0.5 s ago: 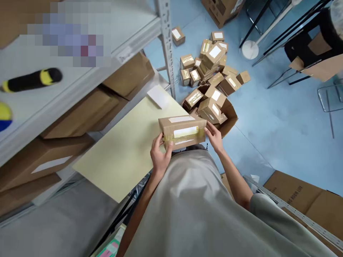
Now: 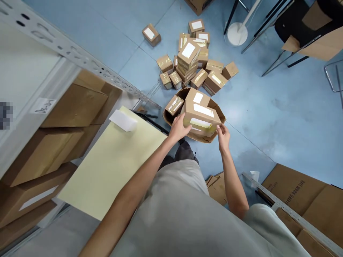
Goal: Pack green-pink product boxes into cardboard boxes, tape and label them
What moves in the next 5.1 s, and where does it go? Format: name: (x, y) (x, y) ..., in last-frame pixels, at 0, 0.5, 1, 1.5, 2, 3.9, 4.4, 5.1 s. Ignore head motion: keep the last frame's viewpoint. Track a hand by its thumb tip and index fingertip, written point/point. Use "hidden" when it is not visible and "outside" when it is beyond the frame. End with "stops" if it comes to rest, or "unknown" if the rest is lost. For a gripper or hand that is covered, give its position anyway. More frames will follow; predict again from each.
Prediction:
cardboard box with white label: (202, 120) (214, 122) stops
green-pink product box: outside outside outside outside outside outside (82, 238) (58, 219)
left hand: (190, 126)/(187, 113) (224, 130)/(227, 124) (172, 146)/(174, 148) (106, 210)/(113, 201) outside outside/(112, 252) (102, 244)/(92, 239) (71, 240)/(76, 224)
right hand: (217, 126)/(218, 122) (216, 135)/(216, 132) (188, 127)/(190, 129) (108, 187)/(116, 175) outside outside/(104, 243) (87, 250)/(89, 219) (57, 232)/(57, 204)

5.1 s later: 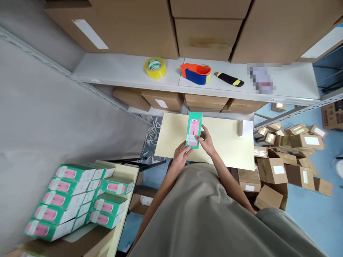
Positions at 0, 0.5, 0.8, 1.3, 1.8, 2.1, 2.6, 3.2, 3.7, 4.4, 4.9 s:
green-pink product box: (194, 130) (198, 128) (203, 128) (188, 129) (186, 133) (185, 132) (196, 130) (200, 134) (204, 132) (234, 137) (233, 140)
left hand: (190, 146)/(188, 141) (197, 144)/(188, 136) (192, 140)/(189, 138) (185, 145)/(178, 138) (180, 145)/(178, 141) (185, 147)/(174, 137) (189, 146)/(188, 135) (193, 145)/(187, 140) (193, 142)/(191, 142) (222, 144)/(219, 138) (214, 143)/(220, 142)
right hand: (195, 135)/(199, 124) (199, 130)/(210, 120) (205, 130)/(212, 121) (189, 130)/(197, 124) (185, 133)/(187, 130) (189, 131)/(200, 123) (201, 129)/(203, 126) (209, 125)/(210, 122) (214, 121)/(216, 120) (252, 126)/(250, 127) (259, 131)/(256, 131)

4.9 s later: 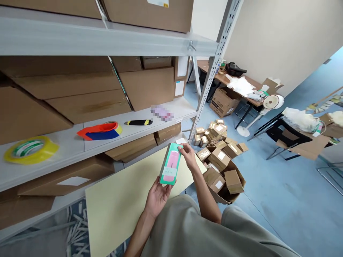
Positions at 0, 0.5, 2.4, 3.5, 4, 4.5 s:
green-pink product box: (171, 164) (139, 182) (144, 187) (140, 205) (110, 201) (112, 198)
left hand: (161, 178)/(166, 173) (139, 202)/(135, 201) (142, 210)/(137, 206) (127, 215)/(120, 211) (124, 204)/(119, 208) (115, 251)/(117, 254)
right hand: (178, 147)/(179, 147) (137, 164)/(137, 163) (139, 174)/(142, 171) (144, 194)/(148, 198) (107, 192)/(107, 186) (118, 222)/(124, 213)

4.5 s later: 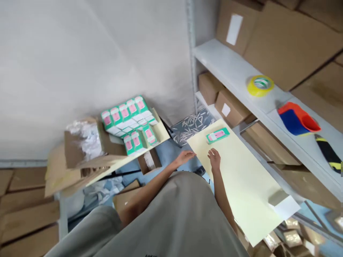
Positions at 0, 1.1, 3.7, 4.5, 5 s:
folding cardboard box with old tape: (58, 168) (11, 185) (240, 167) (235, 168) (241, 175)
left hand: (198, 155)/(195, 155) (69, 181)/(66, 188) (218, 145)/(216, 145) unknown
right hand: (209, 148)/(210, 148) (71, 180)/(87, 175) (246, 194)/(246, 189) (251, 191)/(249, 187) (253, 194)/(257, 192)

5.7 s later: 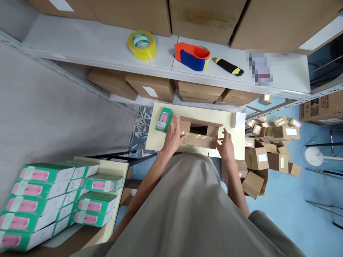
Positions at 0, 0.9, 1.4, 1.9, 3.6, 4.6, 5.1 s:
folding cardboard box with old tape: (199, 133) (197, 136) (197, 136) (196, 137) (200, 130) (192, 123) (193, 125)
left hand: (186, 134)/(179, 116) (182, 131)/(181, 127) (181, 131)/(179, 123) (183, 130)/(185, 129) (185, 123)/(184, 121) (179, 111)/(177, 109) (186, 75)/(187, 69)
right hand: (214, 137)/(221, 127) (214, 133)/(218, 132) (212, 134)/(216, 133) (213, 134)/(207, 137) (215, 124)/(211, 124) (210, 115)/(214, 110) (189, 63)/(191, 57)

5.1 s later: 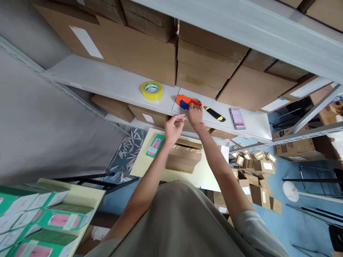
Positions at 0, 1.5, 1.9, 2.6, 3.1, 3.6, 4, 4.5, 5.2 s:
orange and blue tape dispenser: (188, 103) (190, 164) (198, 164) (194, 149) (192, 153) (195, 154) (193, 154) (195, 155) (220, 162)
left hand: (183, 119)/(185, 115) (187, 153)/(185, 154) (169, 143)/(167, 145) (162, 139)/(160, 142) (163, 145)/(161, 149) (169, 149)/(167, 152) (172, 145)/(172, 141) (180, 146)/(180, 144) (180, 146)/(180, 144)
right hand: (186, 108)/(188, 104) (189, 169)/(192, 167) (196, 166)/(203, 169) (191, 151)/(198, 153) (190, 155)/(196, 157) (194, 157)/(199, 158) (190, 157)/(196, 158) (191, 159)/(198, 158) (216, 166)/(223, 166)

